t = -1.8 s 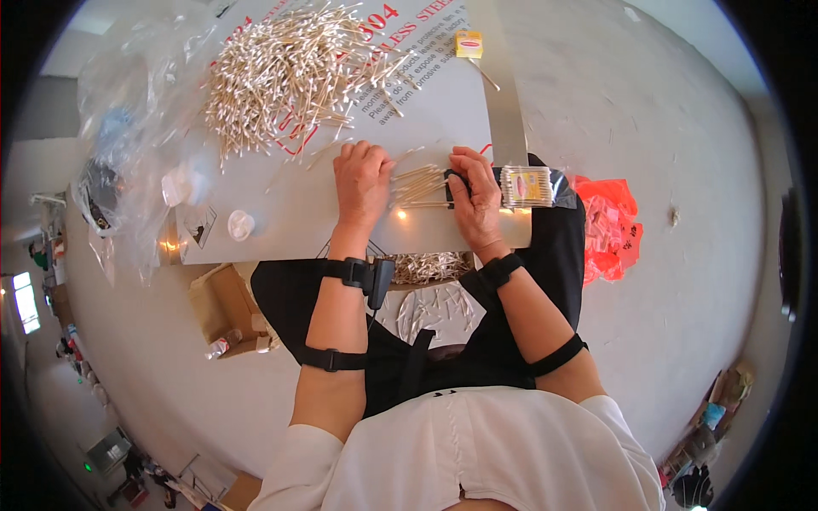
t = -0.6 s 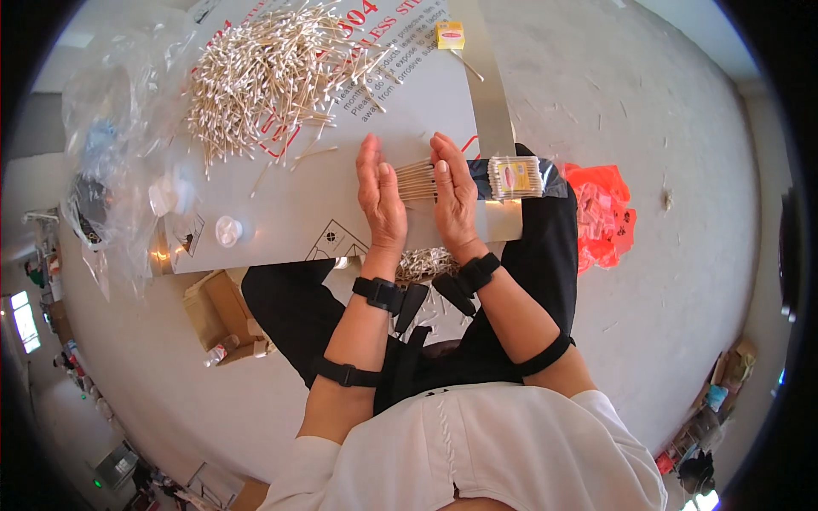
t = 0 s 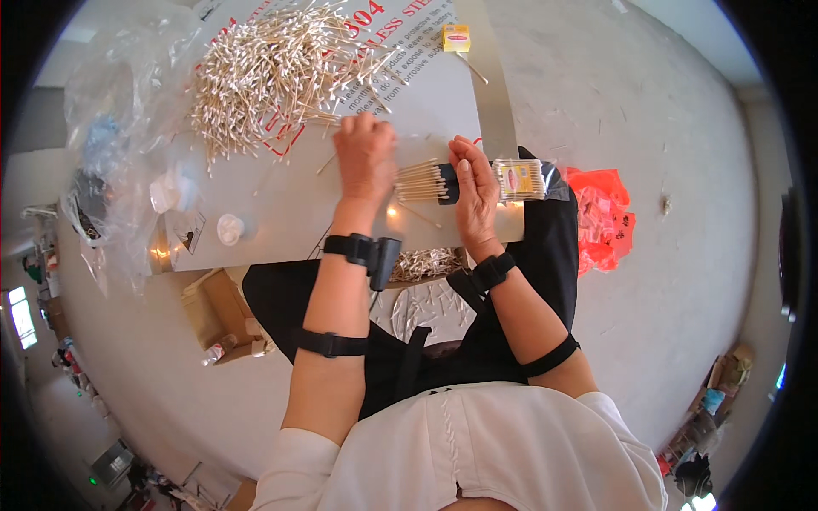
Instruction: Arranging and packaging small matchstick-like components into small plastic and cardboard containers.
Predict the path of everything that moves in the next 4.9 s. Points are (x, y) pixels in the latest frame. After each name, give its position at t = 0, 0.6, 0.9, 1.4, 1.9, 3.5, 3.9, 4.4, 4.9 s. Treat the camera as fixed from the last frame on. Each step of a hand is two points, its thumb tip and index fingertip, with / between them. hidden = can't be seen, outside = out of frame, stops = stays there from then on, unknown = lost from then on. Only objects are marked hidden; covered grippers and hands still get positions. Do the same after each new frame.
left hand: (387, 143)/(388, 141) (422, 206)/(415, 160) (406, 169)/(386, 141) (407, 181)/(383, 144) (441, 231)/(411, 178) (428, 190)/(414, 151) (435, 188)/(408, 139) (442, 195)/(412, 149) unknown
right hand: (465, 159)/(456, 141) (468, 156)/(453, 142) (455, 153)/(445, 133) (456, 151)/(446, 133) (454, 150)/(442, 137) (461, 147)/(442, 136) (462, 150)/(445, 136) (439, 159)/(433, 148) (436, 145)/(439, 142)

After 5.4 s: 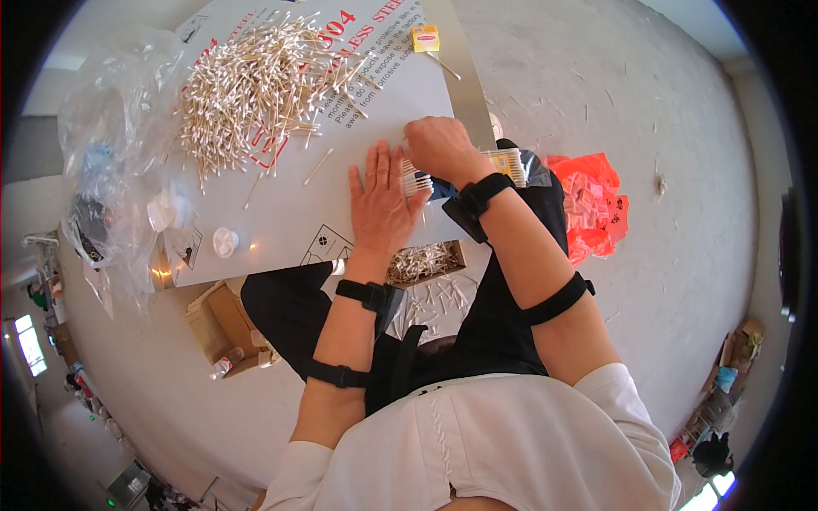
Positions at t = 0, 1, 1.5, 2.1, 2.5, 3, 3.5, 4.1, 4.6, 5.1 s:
left hand: (425, 190)/(392, 149) (372, 184)/(356, 160) (398, 204)/(398, 195) (398, 202)/(394, 192) (422, 204)/(403, 155) (377, 171)/(356, 141) (380, 161)/(374, 136) (436, 219)/(408, 168) (440, 210)/(405, 160) (432, 194)/(406, 152)
right hand: (412, 147)/(423, 147) (435, 155)/(430, 138) (437, 186)/(432, 171) (432, 189)/(439, 188) (442, 174)/(445, 173) (437, 161)/(432, 139) (439, 152)/(433, 136) (458, 163)/(445, 151) (434, 138)/(425, 125) (434, 143)/(422, 132)

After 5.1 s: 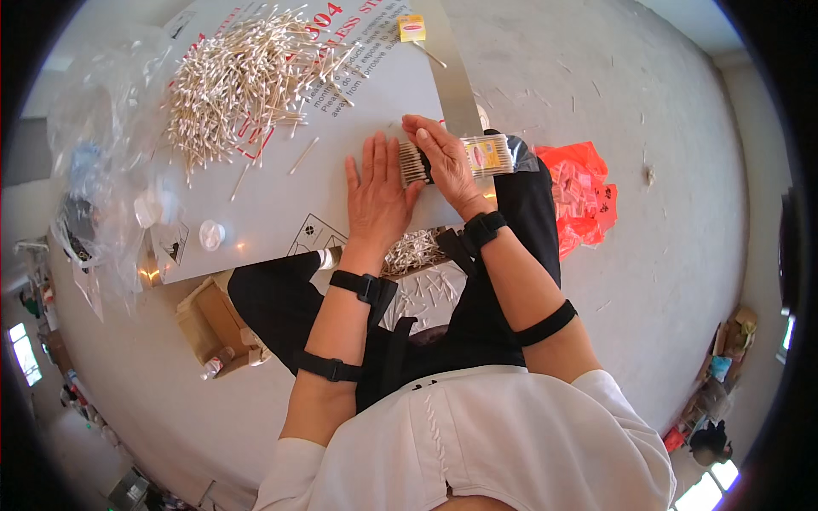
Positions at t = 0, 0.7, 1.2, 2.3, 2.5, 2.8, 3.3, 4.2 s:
right hand: (418, 130)/(406, 120) (431, 177)/(428, 173) (429, 178)/(427, 174) (427, 169)/(423, 161) (426, 168)/(422, 158) (424, 170)/(421, 163) (423, 161)/(421, 160) (425, 187)/(408, 151)

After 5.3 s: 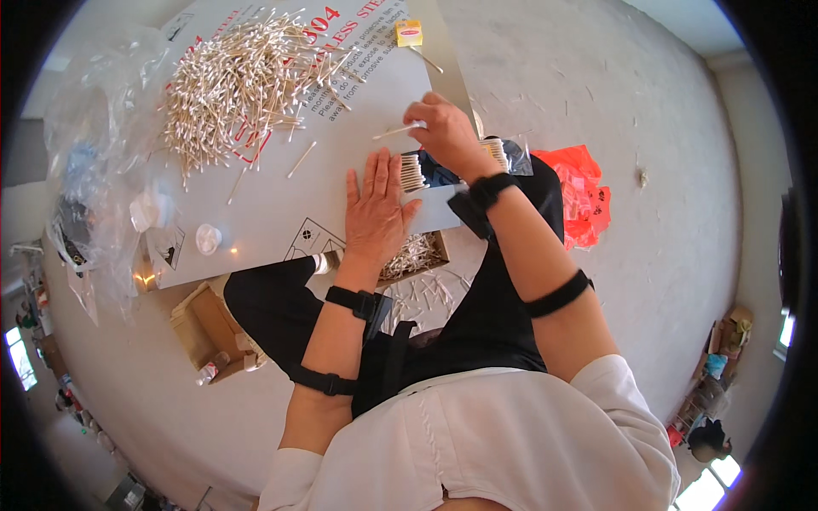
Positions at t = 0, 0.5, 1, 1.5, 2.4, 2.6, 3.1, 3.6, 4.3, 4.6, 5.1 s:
bunch of aligned cotton swabs: hidden (407, 173) (407, 171) (409, 171) (433, 167) (437, 166) (449, 165) (444, 164) (461, 164) hidden hidden
small clear swab packet with yellow label: (498, 155) (498, 155) (498, 155) (498, 158) (498, 156) (488, 156) (490, 158) (500, 154) (540, 142) (550, 139) (566, 137)
right hand: (413, 128)/(413, 122) (433, 189)/(431, 162) (427, 191)/(420, 164) (419, 188)/(411, 161) (448, 182)/(445, 143) (463, 179)/(474, 131) (469, 168)/(483, 129) (493, 140)/(483, 131) (497, 146)/(487, 133) (494, 148)/(486, 136) (486, 148)/(481, 134)

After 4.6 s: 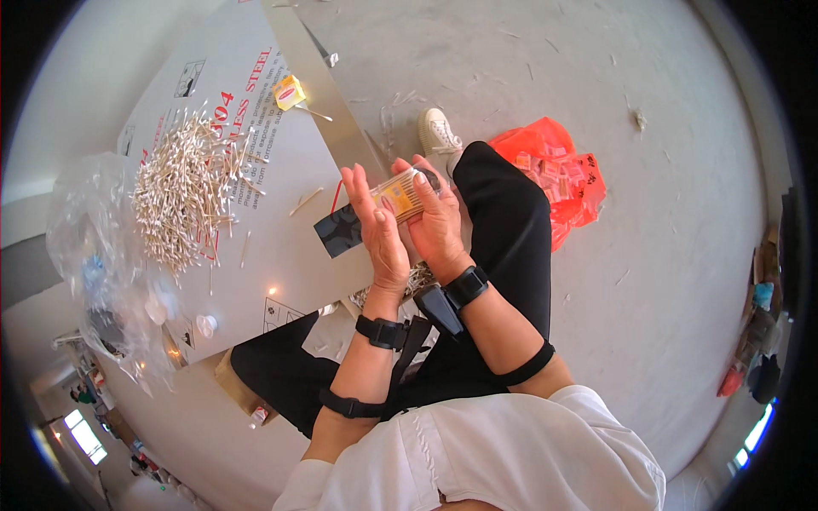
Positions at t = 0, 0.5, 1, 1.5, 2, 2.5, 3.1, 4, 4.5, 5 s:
small clear swab packet with yellow label: (400, 197) (409, 191) (424, 184) (425, 184) (436, 176) (432, 232) (363, 267) (356, 244) stops
left hand: (374, 214)/(349, 168) (386, 216)/(347, 171) (346, 200)/(356, 163) (362, 208)/(361, 163) (409, 198)/(393, 158) (412, 254)/(421, 228) (359, 275)/(354, 271) (356, 246)/(349, 237) (351, 250)/(342, 240) (353, 262)/(345, 258)
right hand: (417, 177)/(415, 158) (410, 178)/(408, 159) (401, 182)/(402, 161) (421, 169)/(408, 154) (434, 159)/(425, 150) (436, 201)/(413, 205) (367, 234)/(344, 252) (361, 243)/(369, 240) (362, 233)/(374, 233) (366, 229)/(379, 229)

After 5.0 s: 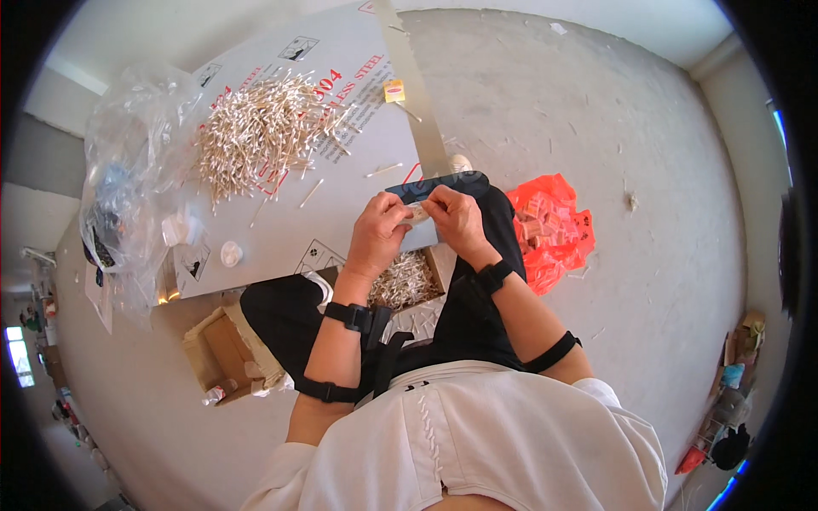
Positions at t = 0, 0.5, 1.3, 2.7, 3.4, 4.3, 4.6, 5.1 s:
small clear swab packet with yellow label: (414, 213) (410, 215) (402, 220) (406, 212) (402, 214) (395, 218) (396, 219) (391, 206)
left hand: (409, 224)/(408, 216) (400, 223)/(397, 217) (385, 213)/(389, 212) (392, 220)/(413, 205) (391, 220)/(393, 210) (382, 213)/(382, 210) (384, 212)/(383, 209) (376, 202)/(376, 201)
right hand: (424, 204)/(433, 208) (428, 220)/(430, 215) (414, 219)/(410, 206) (421, 204)/(417, 202) (416, 214)/(412, 203) (400, 211)/(402, 205) (401, 213)/(405, 208) (399, 194)/(401, 188)

